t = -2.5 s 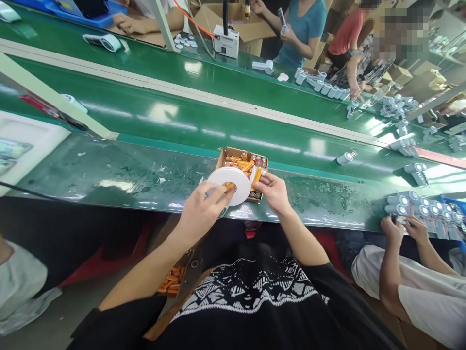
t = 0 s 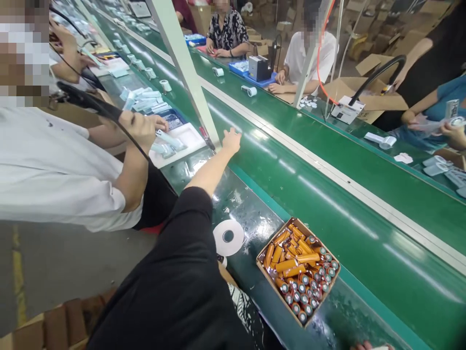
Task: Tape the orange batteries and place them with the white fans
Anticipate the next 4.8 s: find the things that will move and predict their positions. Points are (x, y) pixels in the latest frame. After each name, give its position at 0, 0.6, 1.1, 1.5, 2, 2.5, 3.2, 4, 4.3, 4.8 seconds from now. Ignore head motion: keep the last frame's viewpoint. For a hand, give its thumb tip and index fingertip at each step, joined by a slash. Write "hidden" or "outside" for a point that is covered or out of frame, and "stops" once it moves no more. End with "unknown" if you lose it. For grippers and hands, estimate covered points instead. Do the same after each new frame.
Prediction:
white handheld fan: (167, 141) (168, 145) (169, 164) (169, 183) outside outside outside (399, 308) (417, 322) (407, 308)
left hand: (244, 145)/(241, 141) (185, 154)/(176, 152) unknown

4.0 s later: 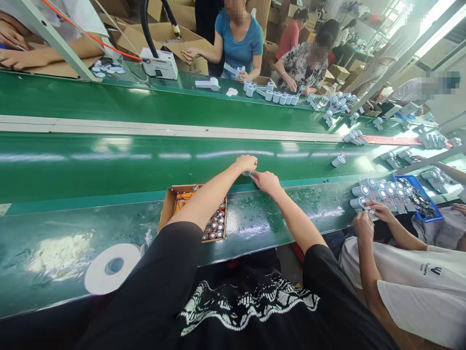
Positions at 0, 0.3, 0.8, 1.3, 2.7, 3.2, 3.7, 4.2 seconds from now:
white tape roll: (114, 267) (114, 267) (112, 262) (107, 272) (134, 256) (143, 257) (154, 254) (166, 240)
orange battery: hidden hidden hidden hidden hidden (161, 236) (150, 238) (168, 226)
white handheld fan: (249, 174) (252, 172) (239, 170) (130, 258) stops
left hand: (258, 168)/(254, 167) (235, 181)/(237, 174) (120, 281)/(113, 258) (93, 298)/(100, 284) (130, 286)/(129, 264) (128, 286)/(142, 264) (141, 280)/(151, 263) (147, 275)/(157, 257)
right hand: (254, 180)/(255, 176) (254, 179)/(257, 177) (253, 168)/(256, 170) (150, 292)/(160, 261) unknown

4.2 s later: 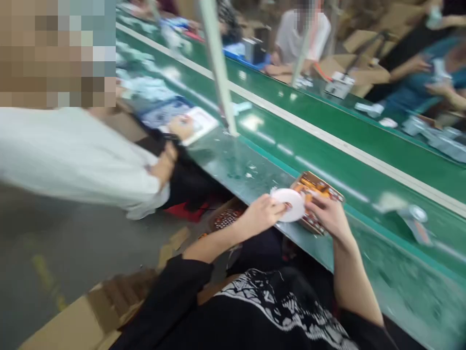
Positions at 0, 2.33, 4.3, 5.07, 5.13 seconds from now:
white tape roll: (288, 205) (287, 181) (287, 181) (260, 183) (258, 184)
orange battery: (309, 199) (380, 218) (399, 208) stops
white handheld fan: (242, 107) (350, 163) (390, 202) stops
left hand: (277, 216)/(288, 211) (326, 165)/(335, 169) (308, 166)/(309, 160) (237, 190)/(248, 183) (237, 189)/(248, 183)
right hand: (301, 203)/(304, 203) (378, 222)/(377, 222) (389, 315)/(395, 308) (291, 223)/(291, 227) (290, 216)/(291, 222)

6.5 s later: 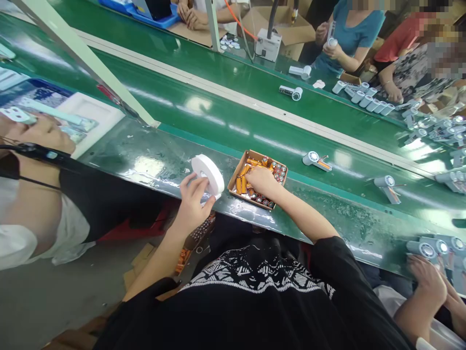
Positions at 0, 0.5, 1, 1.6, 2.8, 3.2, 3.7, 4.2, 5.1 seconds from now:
white tape roll: (208, 175) (223, 181) (229, 182) (246, 190) (206, 174) stops
orange battery: hidden (252, 170) (250, 176) (365, 124) (311, 191) (309, 190) (313, 189) stops
left hand: (210, 194)/(210, 180) (221, 198)/(228, 185) (219, 194)/(235, 185) (246, 203)/(248, 189) (200, 188)/(202, 183) (200, 187)/(202, 183) (199, 186)/(203, 185) stops
right hand: (253, 179)/(251, 182) (248, 176)/(248, 173) (244, 181)/(250, 180) (347, 128)/(356, 125) (310, 191)/(314, 184) (321, 192)/(318, 189) (309, 190)/(315, 184) stops

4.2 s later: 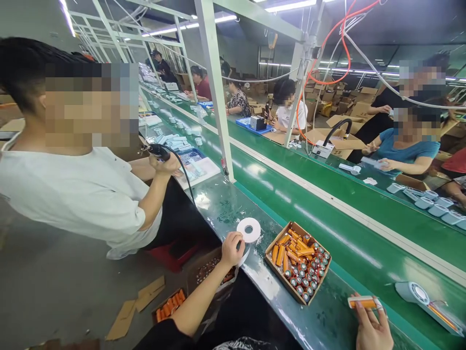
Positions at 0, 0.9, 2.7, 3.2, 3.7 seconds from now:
right hand: (358, 300)/(366, 298) (358, 301)/(366, 298) (354, 306)/(359, 296) (354, 305)/(359, 295) (357, 310)/(364, 302)

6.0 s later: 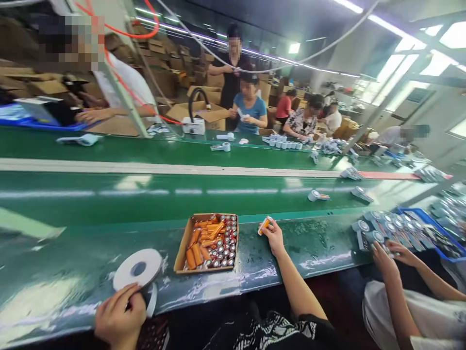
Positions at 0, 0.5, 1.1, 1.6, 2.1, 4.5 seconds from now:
orange battery: (264, 226) (264, 221) (265, 222) (264, 222) (264, 222) (253, 218)
left hand: (130, 298)/(139, 293) (125, 292)/(139, 286) (127, 293)/(141, 286) (128, 293)/(141, 286) (130, 292)/(143, 285) (208, 283)/(230, 264)
right hand: (261, 227)/(264, 218) (261, 224)/(265, 213) (261, 225)/(266, 216) (261, 225)/(266, 216) (261, 224)/(265, 217) (250, 224)/(258, 204)

